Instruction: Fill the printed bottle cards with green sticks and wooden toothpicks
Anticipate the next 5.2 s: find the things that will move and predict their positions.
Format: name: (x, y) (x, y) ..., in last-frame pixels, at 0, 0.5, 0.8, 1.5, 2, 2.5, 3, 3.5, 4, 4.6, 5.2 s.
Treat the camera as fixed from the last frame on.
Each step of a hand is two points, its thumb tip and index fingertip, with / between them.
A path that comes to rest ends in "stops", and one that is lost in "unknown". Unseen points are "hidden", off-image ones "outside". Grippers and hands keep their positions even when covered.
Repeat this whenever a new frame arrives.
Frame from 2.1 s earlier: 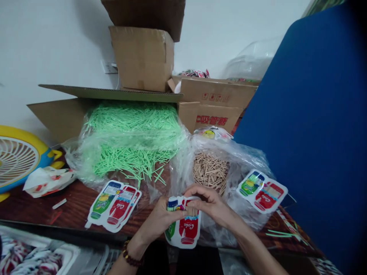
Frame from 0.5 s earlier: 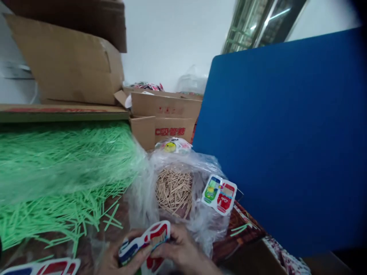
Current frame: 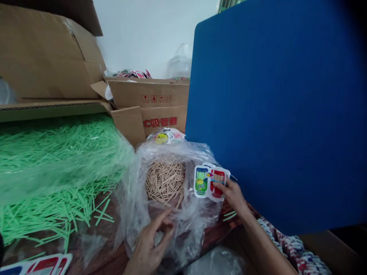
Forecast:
printed bottle card: (29, 268) (29, 268) outside outside outside outside outside outside outside outside outside
bunch of green sticks: hidden hidden hidden hidden (91, 202) (96, 213) (100, 215) (98, 215) (98, 213) (95, 220) (94, 222)
left hand: (171, 229)/(173, 209) outside/(57, 273) outside outside outside outside outside outside outside outside (43, 271)/(55, 264)
right hand: (214, 181)/(214, 179) (194, 187)/(194, 183) (81, 216)/(82, 220) (84, 211)/(91, 205) (91, 207)/(94, 209) (93, 217)/(93, 215) (96, 215)/(94, 218) (106, 218)/(103, 214) (97, 219)/(93, 214) (87, 226)/(91, 225) (87, 233)/(88, 237)

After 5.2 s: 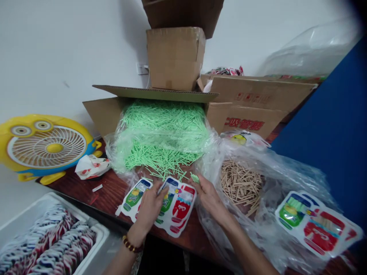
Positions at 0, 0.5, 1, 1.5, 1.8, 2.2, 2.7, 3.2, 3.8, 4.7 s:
printed bottle card: (162, 189) (146, 174) (187, 236) (198, 248) (205, 248) (209, 252) (209, 237) (200, 221) (204, 213) (207, 218)
printed bottle card: (175, 207) (162, 201) stops
bunch of green sticks: (195, 178) (177, 193) (196, 195) (201, 201) (226, 195) (220, 205) (202, 208) (193, 207) (197, 205) (199, 207)
left hand: (167, 188)/(169, 188) (138, 168)/(139, 168) (185, 209)/(182, 215) (191, 214)/(186, 227) (193, 217)/(191, 231) (197, 218)/(195, 230) (196, 210)/(198, 216) (191, 202)/(193, 206) (201, 209)/(201, 210) (205, 214)/(205, 208)
right hand: (192, 182)/(189, 185) (175, 195)/(172, 198) (196, 199)/(193, 202) (200, 206)/(199, 211) (225, 190)/(221, 189) (219, 200)/(212, 195) (210, 194)/(199, 187) (204, 213)/(196, 193) (208, 205)/(206, 208) (208, 205)/(210, 212)

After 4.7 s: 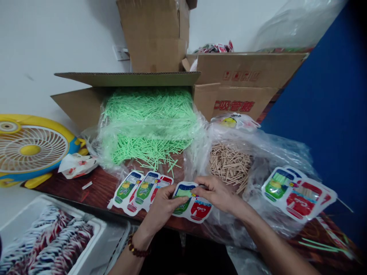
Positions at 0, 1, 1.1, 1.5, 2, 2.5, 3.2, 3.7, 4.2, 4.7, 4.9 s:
printed bottle card: (192, 202) (193, 222) (197, 221) (200, 224) (194, 223) (191, 223) (198, 223) (206, 224) (202, 224) stops
bunch of green sticks: (184, 193) (187, 208) (190, 207) (190, 208) (183, 208) (180, 207) (186, 207) (193, 205) (190, 205) stops
bunch of wooden toothpicks: hidden hidden hidden hidden hidden (230, 172) (229, 182) (234, 182) (224, 188) (222, 191) (223, 192)
left hand: (190, 199)/(191, 193) (199, 210)/(196, 213) (202, 211)/(198, 214) (205, 212)/(201, 216) (198, 210)/(196, 214) (195, 210)/(192, 215) (201, 209)/(200, 215) (211, 213)/(209, 215) (208, 213)/(205, 216) (207, 212)/(204, 214) (207, 211)/(208, 209)
right hand: (193, 190)/(196, 196) (201, 203)/(203, 208) (205, 203)/(207, 209) (238, 166)/(235, 165) (236, 162)/(232, 164) (227, 170)/(225, 170) (229, 179)/(227, 179) (236, 177)/(234, 175) (224, 183)/(223, 180) (222, 187)/(222, 184) (221, 191)/(219, 188)

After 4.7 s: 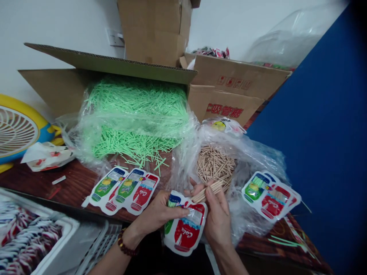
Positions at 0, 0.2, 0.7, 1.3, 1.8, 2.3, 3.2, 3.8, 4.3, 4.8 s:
printed bottle card: (184, 223) (184, 222) (181, 210) (183, 202) (186, 199) (176, 202) (176, 211) (182, 215) (182, 212) (179, 211)
bunch of green sticks: (174, 204) (174, 203) (173, 192) (174, 192) (177, 190) (168, 192) (166, 199) (174, 201) (176, 197) (171, 196)
bunch of wooden toothpicks: (207, 192) (208, 193) (191, 198) (194, 194) (197, 191) (185, 193) (185, 203) (194, 208) (195, 204) (189, 203)
single wooden toothpick: hidden hidden hidden hidden hidden hidden (211, 178) (199, 189) hidden hidden
left hand: (190, 213)/(188, 214) (191, 211)/(192, 209) (190, 198)/(188, 199) (188, 199)/(186, 189) (195, 195)/(195, 191) (185, 196)/(181, 193) (185, 206)/(180, 202) (192, 210)/(190, 207) (196, 206)/(194, 205) (190, 203)/(188, 201)
right hand: (207, 188)/(207, 185) (206, 191)/(205, 188) (198, 193)/(190, 182) (191, 203)/(189, 191) (197, 199)/(195, 192) (206, 180)/(204, 185) (213, 171)/(212, 164) (203, 182)/(202, 178) (200, 187)/(193, 192) (194, 195)/(189, 199)

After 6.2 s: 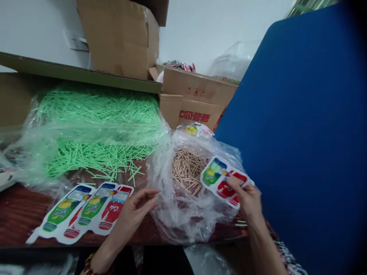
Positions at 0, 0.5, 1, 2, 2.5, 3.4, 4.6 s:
printed bottle card: (105, 208) (105, 208) (107, 209) (87, 218) (85, 219) (96, 219) (96, 223)
bunch of green sticks: (215, 168) (219, 171) (224, 175) stops
bunch of green sticks: hidden hidden hidden hidden (121, 162) (136, 155) (135, 174)
left hand: (156, 199)/(159, 194) (143, 208)/(148, 207) (93, 200)/(88, 200) (73, 210)/(82, 206) (72, 210)/(80, 207) (82, 210)/(92, 205) (84, 212)/(94, 208)

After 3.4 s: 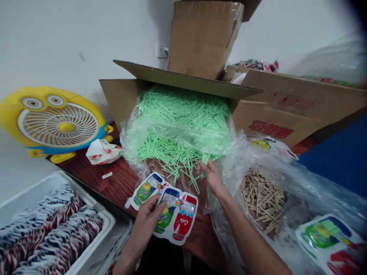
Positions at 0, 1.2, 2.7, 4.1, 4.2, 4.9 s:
printed bottle card: (175, 215) (177, 221) (201, 256) (210, 238) (208, 231) (215, 220)
bunch of green sticks: (205, 160) (202, 180) (220, 198) (206, 212) (206, 207) (207, 208)
left hand: (167, 202)/(170, 198) (170, 206)/(173, 203) (198, 216)/(196, 227) (201, 209)/(202, 210) (199, 205)/(200, 206) (210, 214)/(209, 207)
right hand: (200, 164)/(197, 164) (198, 181)/(197, 179) (223, 193)/(219, 189) (214, 216)/(205, 190) (215, 215)/(206, 191) (225, 215)/(219, 205)

